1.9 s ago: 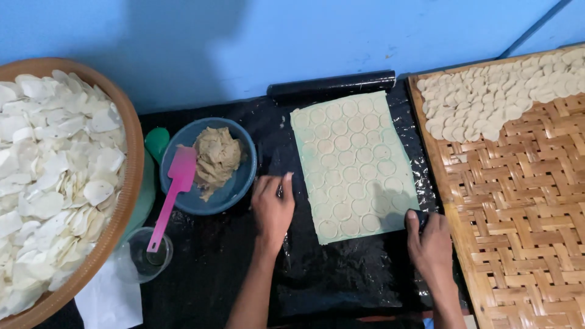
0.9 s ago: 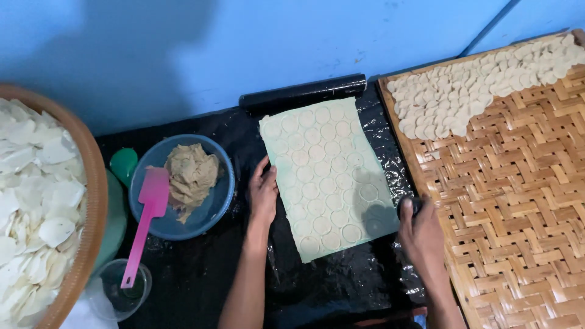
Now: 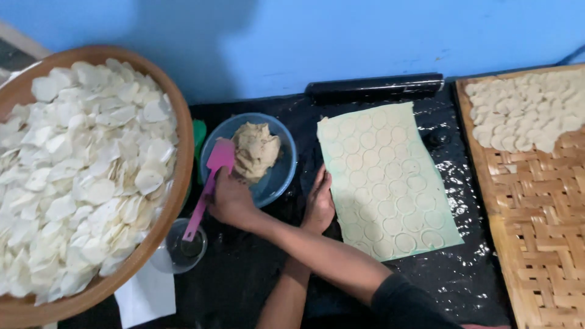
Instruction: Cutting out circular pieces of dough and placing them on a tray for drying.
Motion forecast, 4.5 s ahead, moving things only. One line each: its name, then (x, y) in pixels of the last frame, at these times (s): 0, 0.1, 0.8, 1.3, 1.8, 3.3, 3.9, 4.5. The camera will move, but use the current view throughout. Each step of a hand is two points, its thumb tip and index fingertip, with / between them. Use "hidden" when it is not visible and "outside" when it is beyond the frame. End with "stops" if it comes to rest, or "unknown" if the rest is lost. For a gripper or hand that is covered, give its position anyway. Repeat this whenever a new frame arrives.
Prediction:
green board with dough sheet: (386, 181) (384, 183) (400, 194) (414, 183) (474, 203) (486, 211) stops
pink spatula: (214, 175) (214, 174) (220, 174) (287, 195) (523, 236) (490, 197) (477, 189) (493, 195)
round dough piece: hidden hidden hidden hidden hidden (440, 155) (445, 155) (462, 156)
left hand: (332, 180)/(334, 166) (329, 179)/(338, 169) (340, 182)/(350, 173) (343, 189)/(353, 187) (407, 167)/(420, 163) (417, 175)/(427, 161) stops
right hand: (206, 199)/(223, 172) (210, 201)/(227, 173) (214, 178)/(220, 166) (293, 207)/(301, 177) (515, 250)/(522, 238) (489, 207)/(493, 216) (479, 202)/(477, 211) (498, 208)/(486, 230)

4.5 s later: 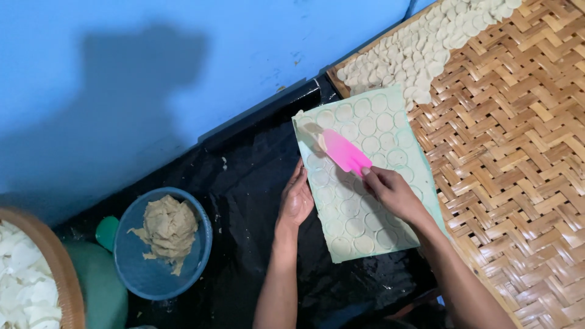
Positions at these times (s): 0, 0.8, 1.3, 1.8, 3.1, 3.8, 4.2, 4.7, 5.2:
pink spatula: (356, 162) (344, 158) (416, 123) (473, 108) (375, 171) (371, 168) (368, 167) (473, 102) (474, 101)
round dough piece: (322, 141) (299, 142) (381, 97) (439, 84) hidden hidden hidden hidden hidden
round dough piece: hidden hidden (333, 157) (333, 157) (333, 157) (331, 155) (329, 155) (446, 74) (443, 80)
right hand: (364, 171)/(368, 191) (354, 168)/(362, 189) (420, 139)/(419, 150) (477, 119)/(478, 128) (385, 188)/(388, 183) (384, 180)/(385, 176) (381, 180)/(382, 176) (473, 121)/(479, 120) (475, 116)/(480, 116)

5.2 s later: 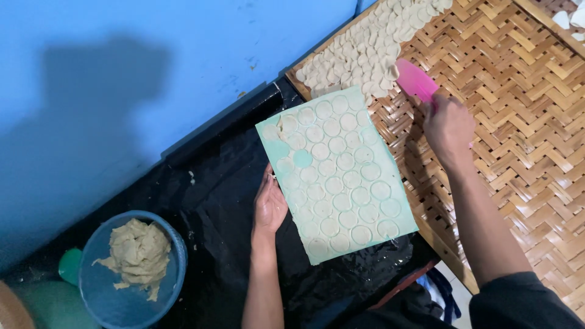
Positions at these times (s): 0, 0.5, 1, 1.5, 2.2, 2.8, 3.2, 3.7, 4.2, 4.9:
pink spatula: (424, 89) (373, 134) (329, 167) (328, 166) (319, 168) (426, 93) (428, 84) (374, 133) (353, 175) (349, 173)
round dough piece: (285, 166) (285, 166) (285, 166) (285, 166) (281, 163) (404, 65) (402, 67) hidden hidden hidden
right hand: (427, 103)/(432, 102) (383, 154)/(386, 146) (342, 184)/(343, 176) (340, 182)/(340, 174) (335, 183)/(335, 176) (427, 110)/(433, 106) (431, 100)/(435, 98) (387, 152)/(390, 143) (369, 193)/(369, 182) (366, 189)/(364, 179)

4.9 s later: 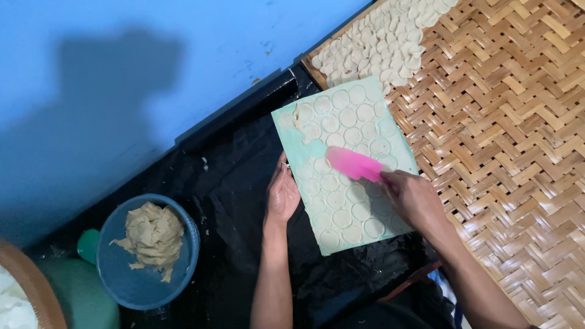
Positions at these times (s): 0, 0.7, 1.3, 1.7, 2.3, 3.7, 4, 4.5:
pink spatula: (367, 168) (371, 159) (460, 60) (467, 61) (361, 171) (348, 190) (399, 131) (456, 46)
round dough piece: (323, 164) (333, 150) (434, 35) (432, 42) hidden hidden hidden hidden
round dough piece: hidden hidden (313, 187) (313, 187) (313, 187) (313, 182) (368, 110) (435, 19)
right hand: (383, 185)/(382, 175) (389, 177)/(385, 174) (463, 79)/(468, 78) (468, 79)/(476, 76) (381, 187)/(380, 175) (367, 205)/(365, 198) (411, 154)/(410, 148) (458, 66)/(464, 62)

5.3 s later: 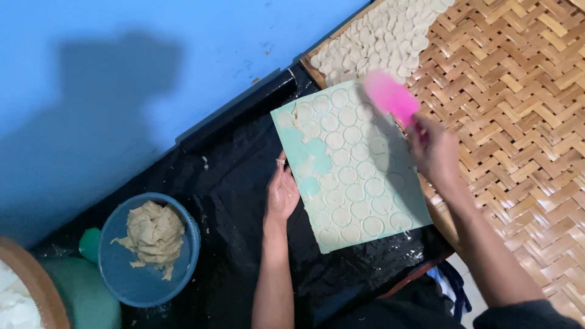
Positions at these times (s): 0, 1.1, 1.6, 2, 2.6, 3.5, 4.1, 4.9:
pink spatula: (401, 104) (376, 150) (374, 148) (369, 149) (451, 69) (447, 59) (357, 138) (342, 140)
round dough piece: (335, 141) (335, 141) (334, 140) (333, 141) (424, 42) hidden hidden hidden
right hand: (412, 129)/(413, 118) (389, 174)/(388, 162) (387, 165)/(386, 155) (385, 167)/(385, 157) (453, 90)/(461, 85) (450, 83)/(456, 79) (368, 158)/(372, 148) (354, 156)/(355, 149)

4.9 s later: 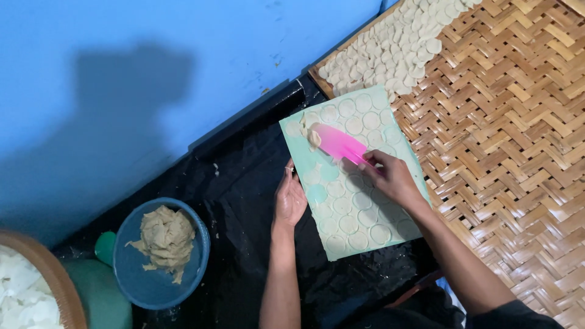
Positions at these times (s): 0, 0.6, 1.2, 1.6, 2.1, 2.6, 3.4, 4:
pink spatula: (350, 150) (347, 165) (351, 144) (365, 146) (475, 70) (475, 58) (487, 44) (379, 136)
round dough piece: (314, 138) (312, 155) (308, 131) (327, 131) (452, 44) (446, 38) hidden hidden
right hand: (362, 165)/(363, 159) (364, 181)/(360, 182) (368, 163)/(364, 164) (383, 163)/(378, 164) (475, 88)/(479, 90) (475, 72)/(483, 70) (483, 76)/(497, 58) (391, 159)/(391, 147)

